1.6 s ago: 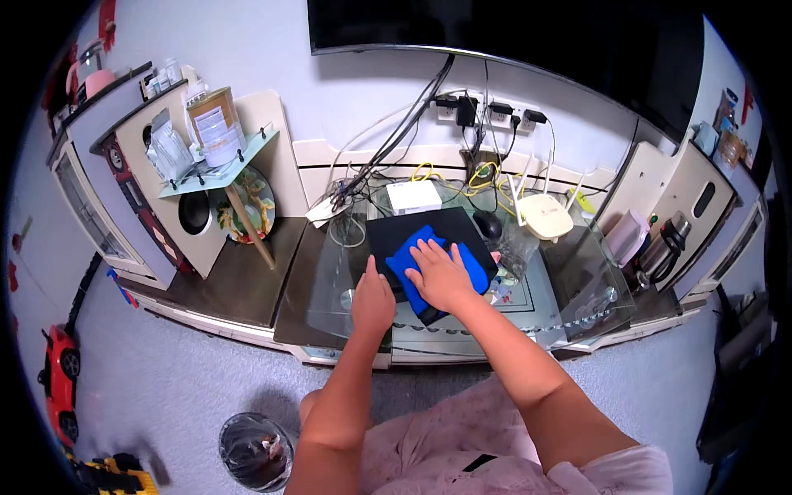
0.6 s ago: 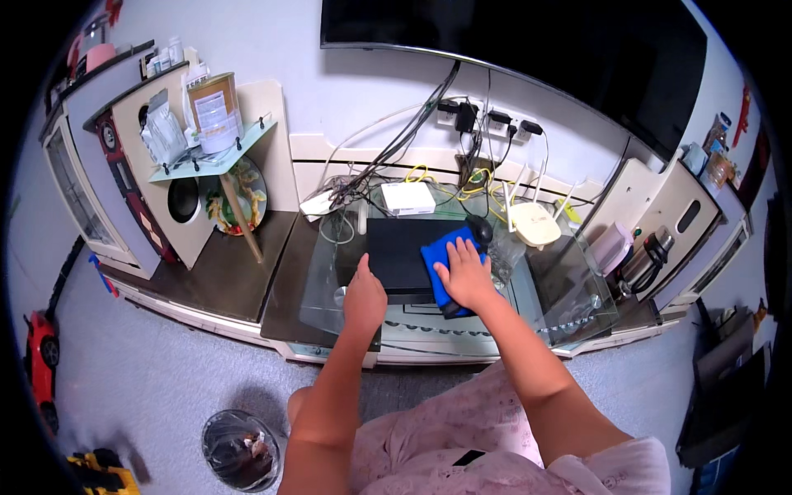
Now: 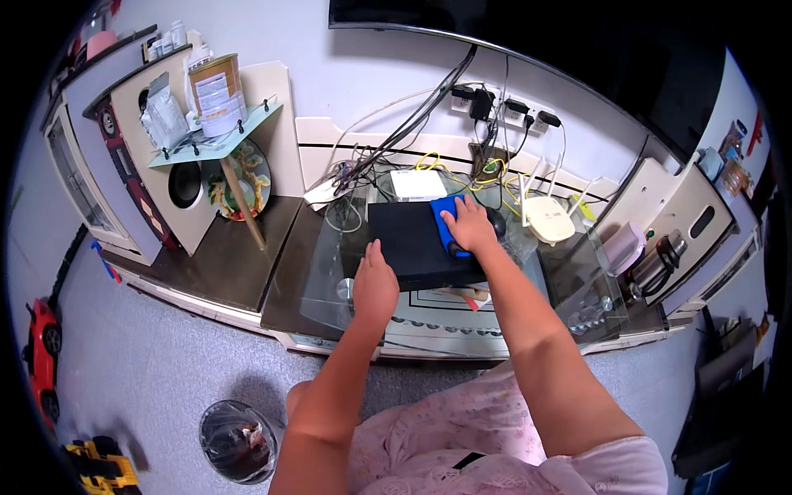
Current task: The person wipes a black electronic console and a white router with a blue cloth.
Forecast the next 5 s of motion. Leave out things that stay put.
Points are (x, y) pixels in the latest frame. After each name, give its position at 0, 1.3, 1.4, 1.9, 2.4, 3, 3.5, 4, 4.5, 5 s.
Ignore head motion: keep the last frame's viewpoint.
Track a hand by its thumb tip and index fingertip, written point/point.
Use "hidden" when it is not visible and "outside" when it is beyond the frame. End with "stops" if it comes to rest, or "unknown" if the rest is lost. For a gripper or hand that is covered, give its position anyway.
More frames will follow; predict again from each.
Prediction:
blue cloth: (458, 224) (431, 265) (437, 272) (456, 226) (462, 246) (444, 241) (444, 241) (454, 244) (485, 254) (483, 261)
black electronic console: (424, 243) (423, 243) (423, 243) (423, 243) (423, 243) (423, 243) (423, 243) (418, 248) (425, 236) (430, 195)
flat white router box: (417, 184) (417, 184) (417, 184) (417, 184) (417, 184) (419, 188) (428, 172) (435, 186) stops
left hand: (385, 263)/(374, 241) (383, 261)/(371, 239) (382, 262)/(371, 240) (385, 260)/(374, 239) (382, 260)/(372, 240) (388, 266)/(376, 243) (407, 266)/(372, 237) (419, 289)/(390, 237) (415, 277)/(377, 230) (411, 224)/(379, 184)
right hand: (443, 209)/(459, 196) (412, 259)/(419, 232) (422, 273)/(426, 244) (438, 216)/(453, 199) (447, 240)/(455, 226) (428, 175)/(443, 183) (445, 154)/(445, 165) (445, 260)/(462, 225) (480, 286)/(480, 271) (438, 299)/(438, 266)

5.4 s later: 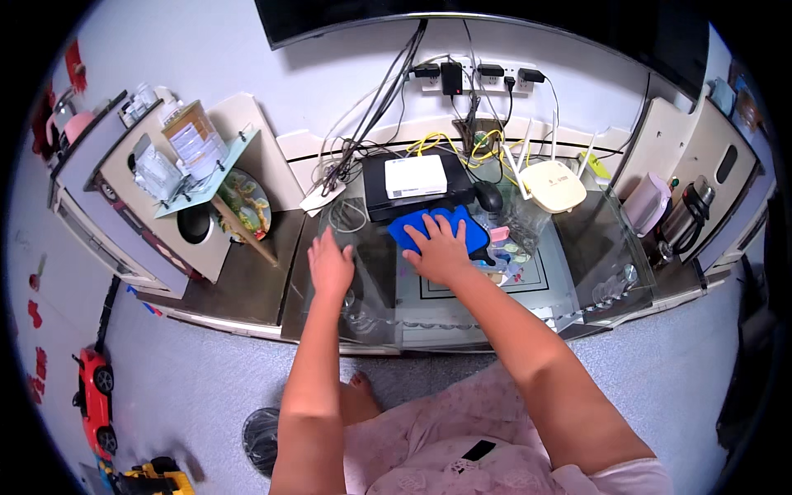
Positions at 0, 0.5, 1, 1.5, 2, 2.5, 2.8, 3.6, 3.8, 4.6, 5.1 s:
blue cloth: (438, 234) (488, 263) (337, 263) (343, 271) (337, 194) (343, 244) (343, 287) (338, 205) (334, 257) (338, 237) (393, 281)
left hand: (350, 245)/(324, 224) (317, 275)/(302, 266) (309, 266)/(297, 261) (371, 273)/(347, 254) (348, 202)/(341, 187) (351, 261)/(346, 238) (350, 304)/(345, 278) (338, 216)/(335, 201) (322, 270)/(322, 251) (342, 244)/(332, 224) (403, 287)/(393, 260)
right hand: (404, 253)/(408, 225) (464, 281)/(466, 254) (326, 289)/(321, 266) (416, 251)/(411, 250) (408, 261)/(406, 263) (408, 256)/(403, 258) (406, 255)/(401, 257) (408, 258)/(404, 261) (406, 255)/(401, 258) (403, 259)/(398, 262) (410, 245)/(407, 239)

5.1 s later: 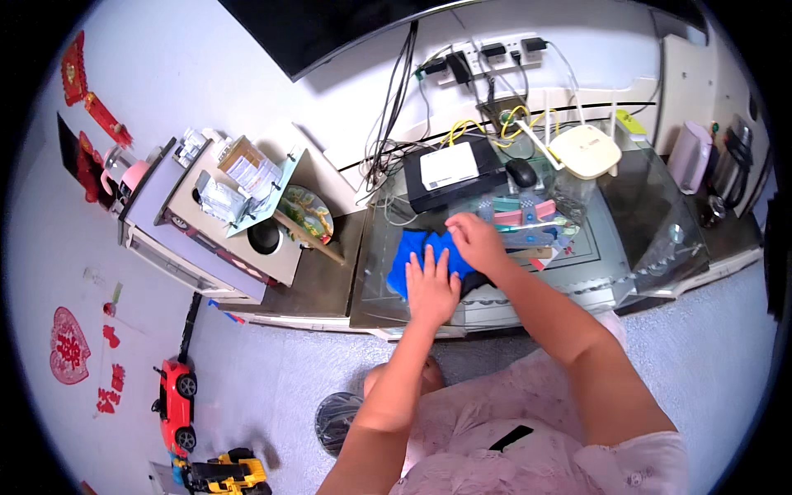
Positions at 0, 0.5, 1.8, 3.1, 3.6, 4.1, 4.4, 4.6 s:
blue cloth: (429, 264) (487, 266) (525, 269) (494, 253) (641, 198) (471, 248) (517, 246) (617, 214)
left hand: (450, 269)/(438, 245) (390, 269)/(384, 254) (394, 274)/(389, 261) stops
right hand: (448, 229)/(446, 224) (481, 285)/(480, 257) (517, 286)/(520, 254) (487, 269)/(492, 241) (622, 194)/(637, 184) (463, 260)/(462, 235) (512, 262)/(514, 235) (604, 223)/(613, 201)

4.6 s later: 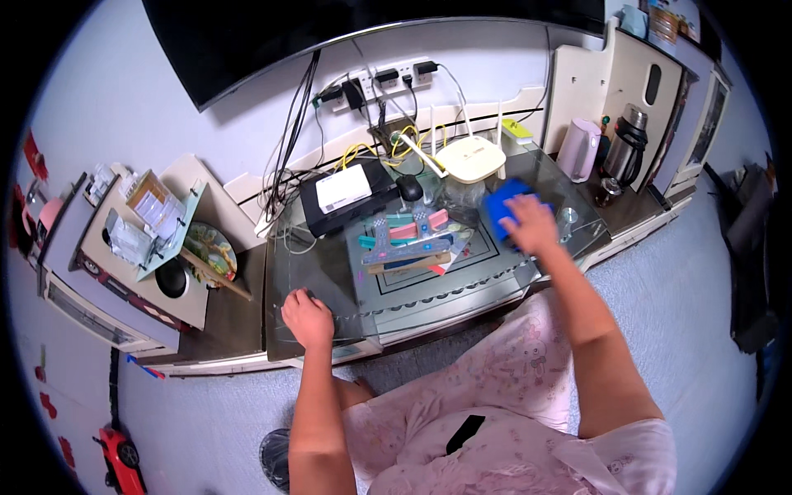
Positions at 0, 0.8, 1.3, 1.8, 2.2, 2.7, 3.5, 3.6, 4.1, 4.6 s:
blue cloth: (512, 212) (368, 306) (516, 256) (523, 262) (377, 314) (445, 289) (321, 296) (309, 289) (291, 243) (289, 299)
left hand: (311, 297)/(302, 289) (309, 296)/(300, 287) (307, 298)/(298, 287) (316, 295)/(306, 288) (313, 294)/(304, 286) (319, 291)/(311, 282) (329, 286)/(299, 275) (324, 282)/(294, 272) (287, 233)/(270, 244) (281, 290)/(272, 307)
right hand: (501, 221)/(508, 201) (357, 335)/(355, 300) (532, 265)/(515, 249) (525, 277)/(512, 250) (391, 337)/(358, 311) (454, 307)/(422, 283) (386, 248)/(382, 250) (385, 250)/(381, 251) (384, 255)/(381, 258) (381, 248)/(379, 250)

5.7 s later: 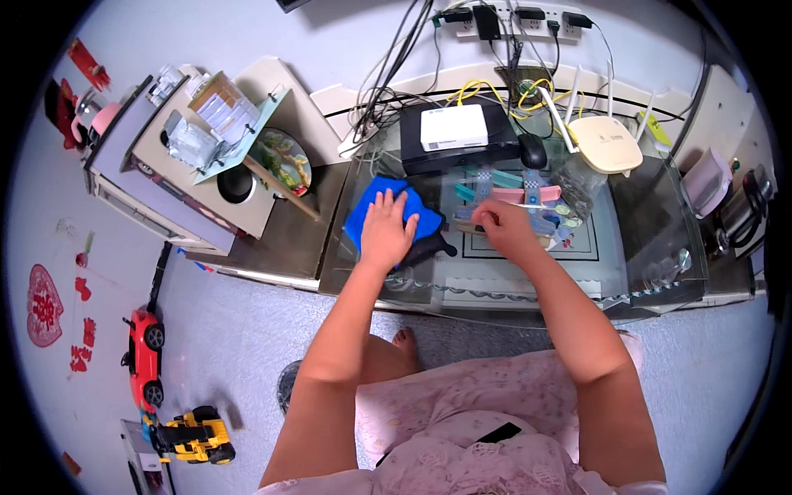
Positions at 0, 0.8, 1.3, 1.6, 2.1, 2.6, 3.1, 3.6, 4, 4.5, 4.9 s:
blue cloth: (394, 218) (381, 239) (370, 224) (352, 278) (351, 248) (464, 238) (668, 229) (487, 246) (519, 257) (688, 249) (490, 221)
left hand: (414, 211)/(397, 189) (398, 251)/(403, 227) (391, 221)/(385, 204) (364, 268)/(360, 254) (341, 242)/(324, 230) (377, 234)/(360, 220) (383, 237)/(366, 223) (384, 234)/(367, 219) unknown
right hand: (483, 211)/(479, 213) (490, 218)/(484, 220) (497, 216)/(489, 220) (492, 214)/(486, 217) (491, 196)/(484, 197) (427, 261)/(431, 226) (647, 209)/(659, 197) (448, 266)/(459, 233) (486, 277)/(490, 248) (672, 226)/(681, 217) (458, 237)/(466, 210)

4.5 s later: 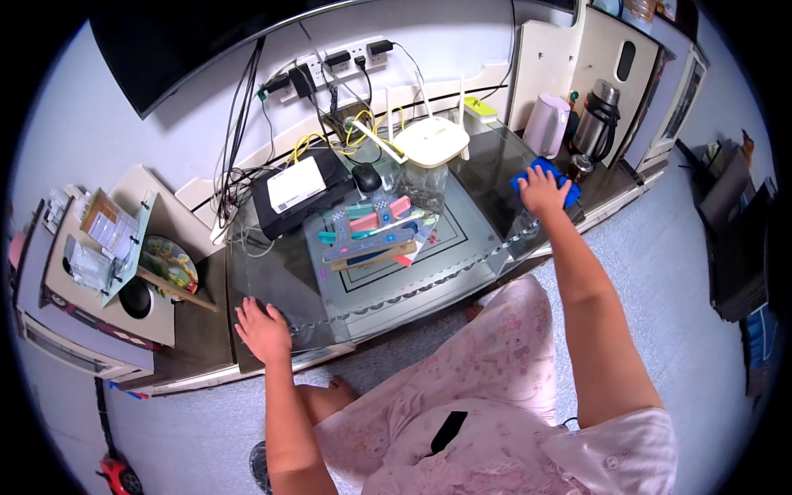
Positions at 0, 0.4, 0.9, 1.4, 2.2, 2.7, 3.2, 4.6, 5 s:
blue cloth: (546, 187) (353, 251) (422, 239) (539, 199) (334, 309) (526, 197) (395, 222) (337, 247) (331, 315)
right hand: (520, 177)/(528, 165) (331, 276)/(329, 251) (398, 260)/(395, 236) (515, 197)/(521, 181) (324, 340)/(309, 314) (502, 199)/(505, 180) (370, 236)/(370, 213) (317, 263)/(310, 240) (312, 340)/(303, 307)

